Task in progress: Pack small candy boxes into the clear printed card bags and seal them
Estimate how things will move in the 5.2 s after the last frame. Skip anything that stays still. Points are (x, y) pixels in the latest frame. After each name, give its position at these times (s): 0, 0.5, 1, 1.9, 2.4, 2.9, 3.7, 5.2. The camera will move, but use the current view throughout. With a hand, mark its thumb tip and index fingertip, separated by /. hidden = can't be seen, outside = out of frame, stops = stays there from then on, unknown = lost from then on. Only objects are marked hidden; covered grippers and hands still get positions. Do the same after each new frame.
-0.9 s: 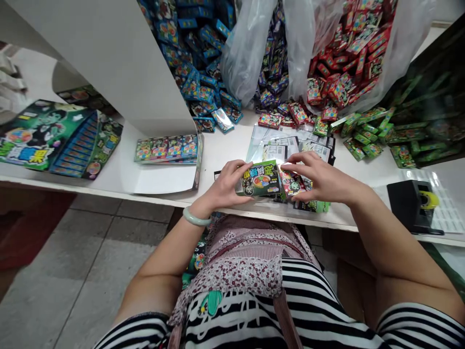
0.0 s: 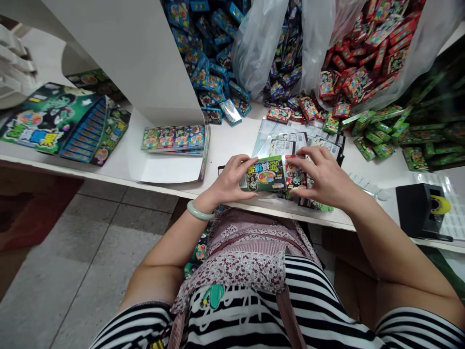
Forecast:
clear bag with green and black printed card: (264, 174) (267, 178) (258, 165) (253, 165) (250, 169) (254, 169) (261, 176) (242, 166)
small purple candy box: hidden hidden hidden (293, 131) (293, 159) (299, 155) (281, 172) hidden
left hand: (257, 194)/(259, 157) (259, 198)/(266, 163) (256, 187)/(252, 151) (250, 185)/(245, 150) (249, 188)/(246, 155) (251, 190)/(248, 155) (256, 196)/(257, 160) (244, 190)/(233, 150)
right hand: (291, 188)/(283, 160) (286, 198)/(280, 162) (291, 140)/(285, 133) (307, 133)/(300, 128) (314, 150)/(311, 141) (296, 172)/(292, 143) (287, 178)/(275, 167) (238, 115)/(240, 115)

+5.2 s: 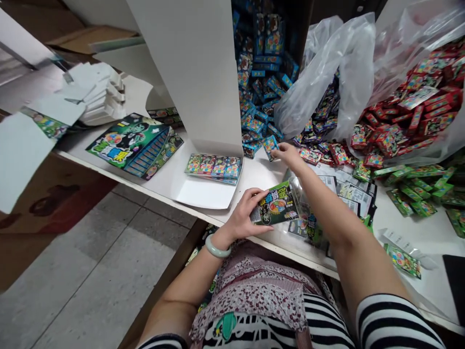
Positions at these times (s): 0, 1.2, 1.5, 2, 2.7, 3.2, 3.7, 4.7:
clear bag with green and black printed card: (276, 206) (293, 217) (293, 211) (303, 241) (303, 256) (307, 256) (309, 256) (298, 251)
small blue candy box: (271, 148) (326, 222) (318, 213) (318, 218) (318, 232) (322, 234) (322, 239) hidden
left hand: (274, 230)/(271, 190) (285, 236)/(291, 202) (286, 231)/(286, 196) (298, 232)/(293, 199) (304, 228)/(299, 225) (309, 237)/(305, 228) (314, 237)/(303, 237) (298, 225)/(297, 221)
right hand: (272, 152)/(274, 151) (321, 218)/(321, 200) (316, 215)/(315, 205) (328, 227)/(339, 213) (328, 234)/(323, 227) (325, 241)/(329, 238) (323, 242)/(328, 241) (361, 249)/(354, 238)

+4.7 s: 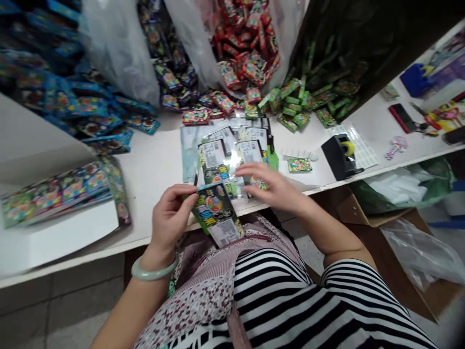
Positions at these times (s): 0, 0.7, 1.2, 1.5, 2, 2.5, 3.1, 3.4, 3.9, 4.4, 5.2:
clear bag with green and black printed card: (217, 215) (222, 211) (221, 214) (220, 213) (220, 214) (12, 178) (48, 189) stops
clear bag with green and black printed card: (213, 162) (213, 162) (213, 162) (213, 162) (213, 162) (213, 162) (222, 173) (222, 175) (204, 174) (196, 177) (192, 182)
left hand: (198, 194)/(196, 192) (203, 191)/(200, 187) (209, 191)/(208, 190) (207, 189)/(206, 189) (214, 200)/(210, 189) (3, 201)/outside (193, 189)/(178, 168) (225, 195)/(211, 168) (185, 172)/(187, 166) (175, 187)/(180, 173) (190, 222)/(194, 202)
right hand: (250, 180)/(241, 174) (324, 146)/(322, 147) (212, 186)/(219, 184) (210, 183)/(213, 182) (208, 189)/(214, 185) (220, 164)/(226, 160) (222, 172)/(210, 141) (218, 171)/(214, 151) (208, 158)/(215, 154) (185, 169)/(190, 166) (201, 203)/(211, 186)

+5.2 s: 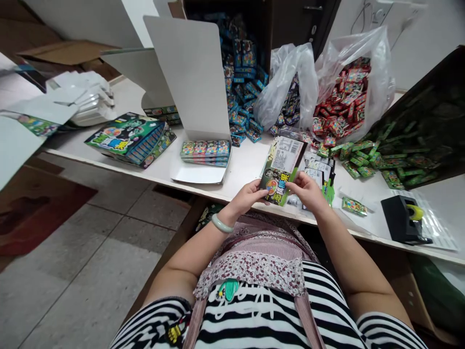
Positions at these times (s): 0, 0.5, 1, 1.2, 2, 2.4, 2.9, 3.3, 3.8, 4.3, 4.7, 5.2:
clear bag with green and black printed card: (282, 171) (286, 195) (282, 194) (282, 195) (273, 187) (270, 189) (271, 193) (279, 191) (291, 166) (298, 180) (296, 184) (300, 180)
left hand: (271, 192)/(272, 185) (275, 186)/(274, 166) (273, 192)/(276, 175) (274, 188)/(277, 173) (272, 175)/(271, 172) (272, 176)/(269, 176) (272, 185)/(275, 182) (277, 188)/(277, 185) (282, 172)/(283, 167) (283, 173)/(280, 172) (283, 170)/(281, 168) (290, 171)/(285, 169)
right hand: (285, 183)/(289, 179) (296, 188)/(304, 173) (293, 185)/(292, 182) (295, 182)/(295, 183) (287, 178)/(289, 177) (279, 177)/(284, 179) (289, 192)/(288, 189) (293, 192)/(293, 190) (301, 174)/(299, 169) (306, 180)/(304, 172) (364, 196)/(363, 197) (368, 175)/(369, 179)

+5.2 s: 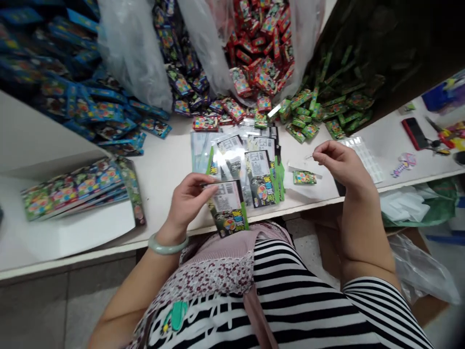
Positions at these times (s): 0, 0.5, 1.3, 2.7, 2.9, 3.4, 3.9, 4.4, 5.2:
clear bag with green and black printed card: (229, 207) (221, 210) (223, 207) (217, 179) (214, 171) (210, 180) (213, 180) (216, 184) (203, 176)
small green candy box: hidden hidden hidden (302, 144) (282, 142) (250, 161) (232, 170) (244, 181) hidden
small green candy box: hidden hidden hidden hidden (293, 144) (281, 142) stops
left hand: (218, 186)/(212, 183) (214, 184)/(214, 185) (211, 187)/(211, 179) (213, 194)/(208, 162) (211, 192)/(200, 160) (210, 200)/(198, 165) (214, 201)/(200, 165) (214, 206)/(205, 168) (207, 200)/(189, 167)
right hand: (309, 157)/(312, 159) (211, 184)/(225, 181) (235, 174)/(233, 173) (306, 137)/(311, 132) (290, 144)/(295, 133) (259, 174)/(247, 152) (245, 181)/(224, 158) (254, 191)/(232, 177) (219, 143)/(213, 139)

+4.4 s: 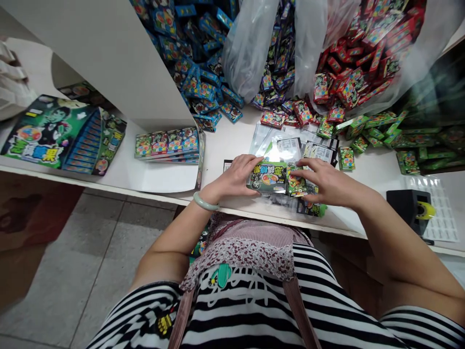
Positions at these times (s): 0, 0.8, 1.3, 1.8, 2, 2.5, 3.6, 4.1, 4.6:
clear bag with green and black printed card: (267, 175) (259, 165) (251, 161) (255, 162) (254, 162) (258, 164) (263, 170) (265, 167) (250, 155)
small red candy box: (272, 119) (272, 119) (269, 118) (292, 143) (295, 144) (286, 162) (290, 167) (286, 164) hidden
left hand: (258, 194)/(265, 158) (255, 186)/(251, 153) (249, 182)/(242, 150) (252, 181)/(246, 149) (252, 183)/(247, 150) (255, 185)/(251, 149) (258, 191)/(258, 154) (259, 187)/(258, 151) (253, 177)/(244, 143)
right hand: (303, 194)/(287, 174) (287, 140)/(280, 134) (274, 120)/(277, 117) (292, 144)/(293, 135) (295, 154)/(290, 132) (289, 177)/(276, 150) (289, 182)/(280, 155) (276, 181)/(274, 145) (276, 117)/(271, 115)

